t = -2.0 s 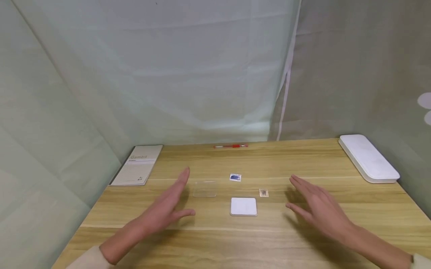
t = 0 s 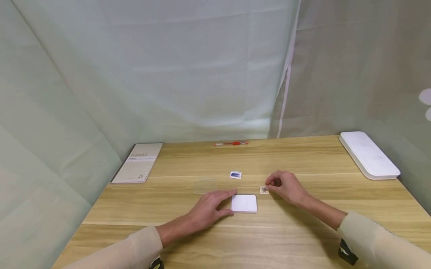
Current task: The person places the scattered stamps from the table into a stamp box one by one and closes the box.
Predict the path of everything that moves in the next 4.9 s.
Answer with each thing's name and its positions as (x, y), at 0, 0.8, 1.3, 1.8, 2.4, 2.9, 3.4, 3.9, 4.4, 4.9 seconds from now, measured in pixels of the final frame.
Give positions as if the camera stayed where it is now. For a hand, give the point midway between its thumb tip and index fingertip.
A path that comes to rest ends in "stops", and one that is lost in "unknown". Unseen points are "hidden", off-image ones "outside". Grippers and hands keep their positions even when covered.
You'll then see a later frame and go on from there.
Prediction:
tan postage stamp: (264, 190) (264, 190) (263, 188) (264, 185) (262, 188) (256, 200) (253, 203) stops
right hand: (259, 188) (259, 188) (258, 187) (259, 184) (257, 187) (251, 198) (247, 201) stops

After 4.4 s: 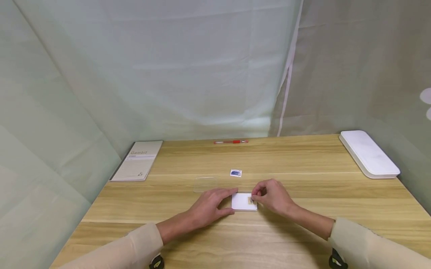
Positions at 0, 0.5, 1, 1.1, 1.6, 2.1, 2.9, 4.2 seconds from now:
right hand: (245, 199) (246, 199) (246, 200) (246, 200) (246, 200) (246, 199) (247, 196) (237, 171)

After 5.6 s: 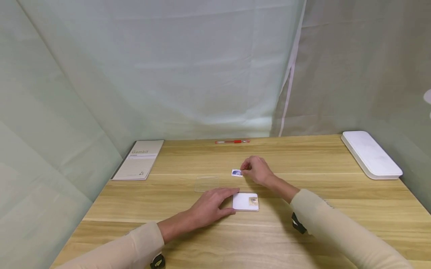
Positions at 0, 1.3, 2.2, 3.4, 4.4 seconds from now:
blue and white postage stamp: (237, 173) (239, 172) (243, 183) (239, 200) (241, 199)
right hand: (235, 173) (236, 173) (239, 182) (235, 198) (237, 197)

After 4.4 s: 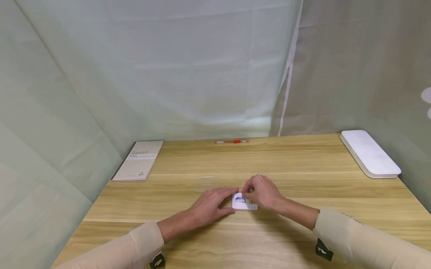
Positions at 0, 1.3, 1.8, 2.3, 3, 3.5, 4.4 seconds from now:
right hand: (236, 197) (236, 197) (236, 197) (236, 198) (235, 198) (236, 193) (238, 183)

